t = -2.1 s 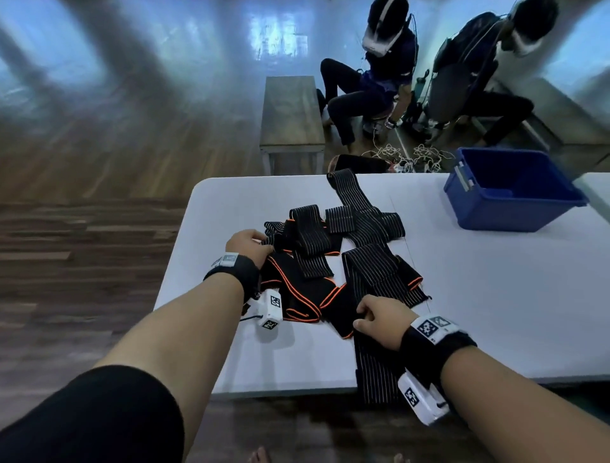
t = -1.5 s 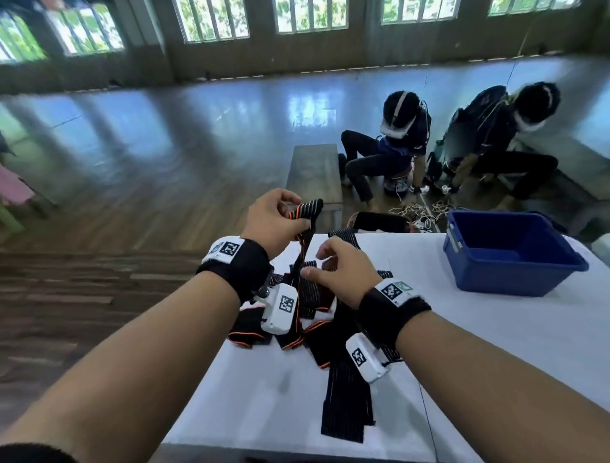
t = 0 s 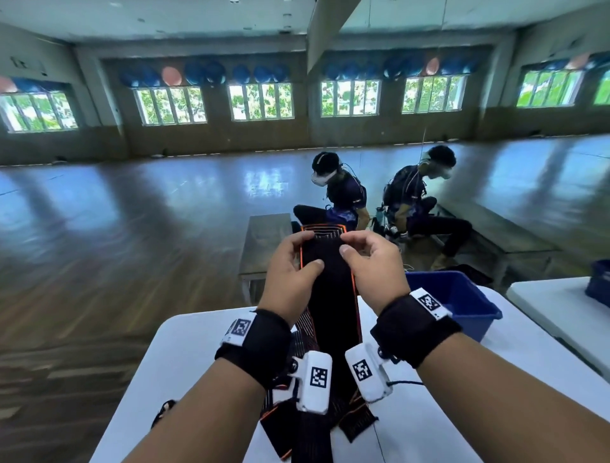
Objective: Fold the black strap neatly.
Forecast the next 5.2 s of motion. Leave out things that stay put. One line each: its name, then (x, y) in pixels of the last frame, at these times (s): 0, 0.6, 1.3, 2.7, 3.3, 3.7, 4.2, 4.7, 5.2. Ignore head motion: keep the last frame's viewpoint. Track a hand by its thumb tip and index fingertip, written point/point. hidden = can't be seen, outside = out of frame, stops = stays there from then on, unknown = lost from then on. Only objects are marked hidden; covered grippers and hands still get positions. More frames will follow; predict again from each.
black strap with orange edges: (330, 296) (390, 291) (446, 277) (413, 272) (427, 276) (423, 294) (440, 277) (433, 305) (423, 280)
left hand: (319, 264)/(314, 237) (383, 273)/(366, 229) (423, 255)/(418, 238) (387, 247)/(399, 230) (384, 242)/(393, 231) (411, 242)/(407, 226) (381, 240)/(378, 240) (426, 232)/(406, 227) (416, 229)/(396, 216)
right hand: (344, 248)/(341, 239) (397, 293)/(397, 280) (459, 279)/(468, 264) (449, 236)/(441, 224) (441, 232)/(435, 222) (430, 238)/(434, 228) (442, 229)/(445, 219) (423, 239)/(421, 223) (427, 241)/(425, 215)

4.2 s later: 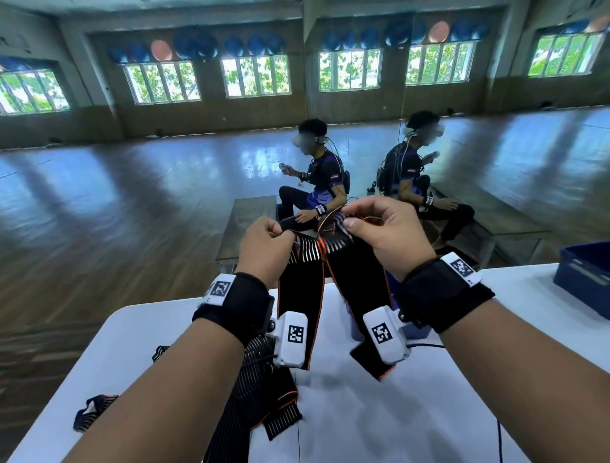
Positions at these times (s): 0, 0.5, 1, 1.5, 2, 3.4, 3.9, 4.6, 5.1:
black strap with orange edges: (343, 277) (330, 308) (323, 280) (324, 305) (313, 320) (316, 383) (315, 382) (313, 387) (312, 388)
left hand: (289, 234)/(282, 235) (324, 227)/(309, 221) (313, 224)/(295, 209) (312, 260)/(312, 233) (302, 282)/(301, 254) (292, 400)/(294, 395) (292, 462)/(301, 432) (303, 443)/outside (306, 462)/(306, 448)
right hand: (346, 223)/(344, 212) (326, 234)/(326, 216) (332, 237)/(332, 207) (335, 243)/(336, 217) (328, 398)/(317, 361) (342, 428)/(338, 425) (351, 455)/(335, 424) (334, 435)/(354, 452) (331, 442)/(328, 444)

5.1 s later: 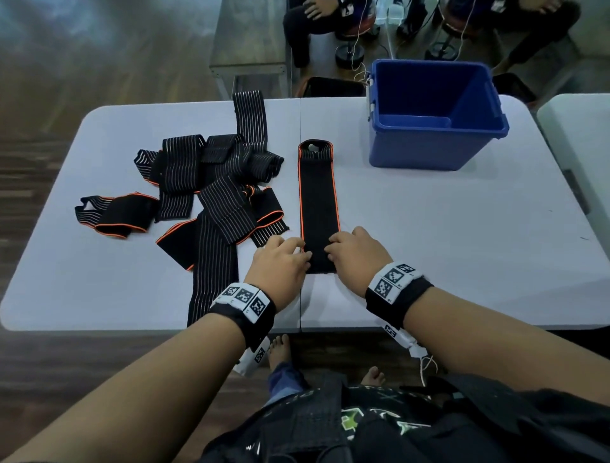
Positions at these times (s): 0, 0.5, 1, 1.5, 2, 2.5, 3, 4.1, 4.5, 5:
black strap with orange edges: (318, 206) (319, 202) (330, 207) (330, 207) (329, 206) (331, 214) (333, 212) (339, 219) (404, 203) (462, 200)
left hand: (306, 266)/(307, 256) (316, 261)/(309, 245) (313, 237)/(306, 250) (319, 239)/(312, 231) (315, 247)/(320, 234) (313, 233)/(302, 252) (321, 234)/(314, 218) (321, 206)/(315, 208) (397, 202)/(395, 194) (471, 208)/(460, 195)
right hand: (333, 254)/(329, 255) (335, 252)/(328, 239) (329, 237)/(344, 247) (339, 242)/(342, 232) (338, 251)/(340, 245) (338, 231)/(354, 246) (341, 228)/(348, 227) (352, 207)/(358, 220) (430, 214)/(433, 209) (497, 212)/(497, 204)

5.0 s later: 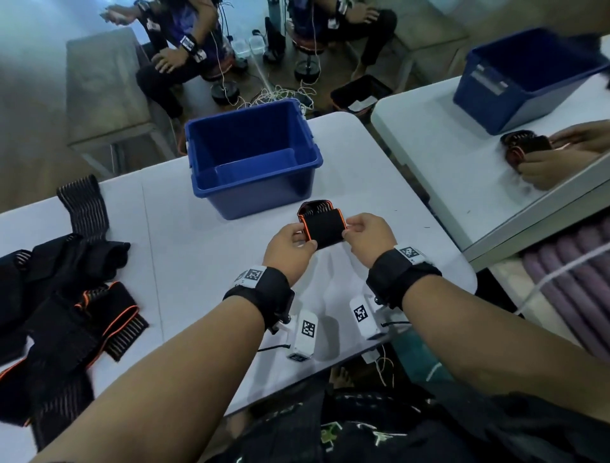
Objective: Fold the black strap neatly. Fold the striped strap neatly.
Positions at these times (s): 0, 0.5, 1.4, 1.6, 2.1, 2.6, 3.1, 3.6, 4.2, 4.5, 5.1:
black strap with white stripes: (57, 358) (57, 358) (57, 358) (51, 376) (42, 383) (45, 353) outside outside outside outside outside
left hand: (315, 241)/(308, 228) (230, 262)/(227, 255) (66, 433)/(49, 432) (48, 424)/(36, 426) outside (85, 454)/(89, 438) outside outside outside outside outside
right hand: (344, 233)/(346, 223) (265, 256)/(265, 250) (72, 383)/(72, 376) (66, 437)/(62, 405) (42, 365)/(33, 345) (58, 279)/(44, 276) outside outside outside outside outside

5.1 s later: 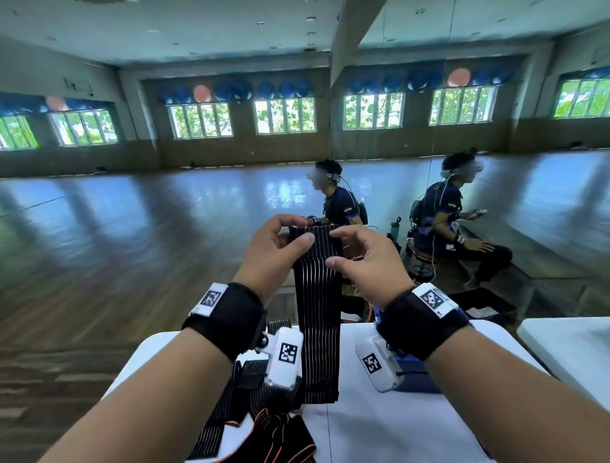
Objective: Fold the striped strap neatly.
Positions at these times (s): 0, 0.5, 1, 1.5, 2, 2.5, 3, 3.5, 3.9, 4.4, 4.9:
black strap with white stripes: (318, 315) (326, 327) (335, 346) (346, 435) (349, 440) (354, 449) (355, 458) outside outside outside outside
left hand: (311, 237)/(306, 229) (321, 261)/(323, 240) (327, 283)/(327, 266) (337, 350)/(337, 336) (329, 343)/(329, 336) outside outside outside outside outside outside
right hand: (328, 260)/(330, 236) (334, 272)/(342, 253) (331, 450)/(326, 416) outside outside outside outside outside outside outside outside

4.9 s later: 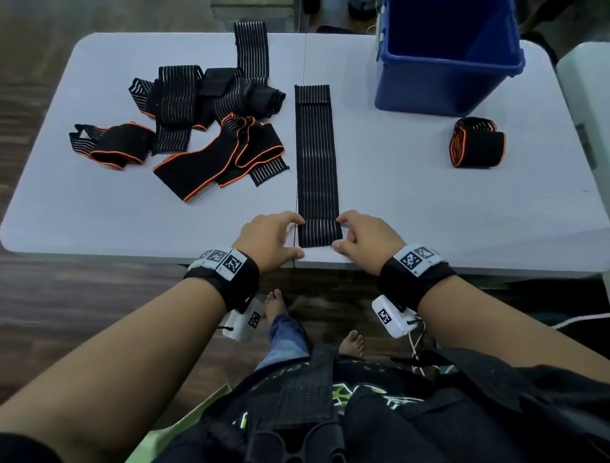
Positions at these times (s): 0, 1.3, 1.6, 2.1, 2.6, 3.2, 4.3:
black strap with white stripes: (316, 168) (318, 157) (318, 151) (319, 154) (319, 154) (316, 143) (312, 154)
left hand: (304, 249)/(302, 222) (316, 226)/(305, 198) (301, 203)/(304, 205) (304, 187)/(284, 207) (313, 188)/(302, 191) (301, 172)/(298, 187) (313, 194)/(303, 176)
right hand: (333, 240)/(339, 217) (331, 206)/(337, 195) (337, 211)/(337, 201) (341, 201)/(346, 215) (337, 193)/(338, 181) (337, 167)/(344, 188) (329, 196)/(331, 182)

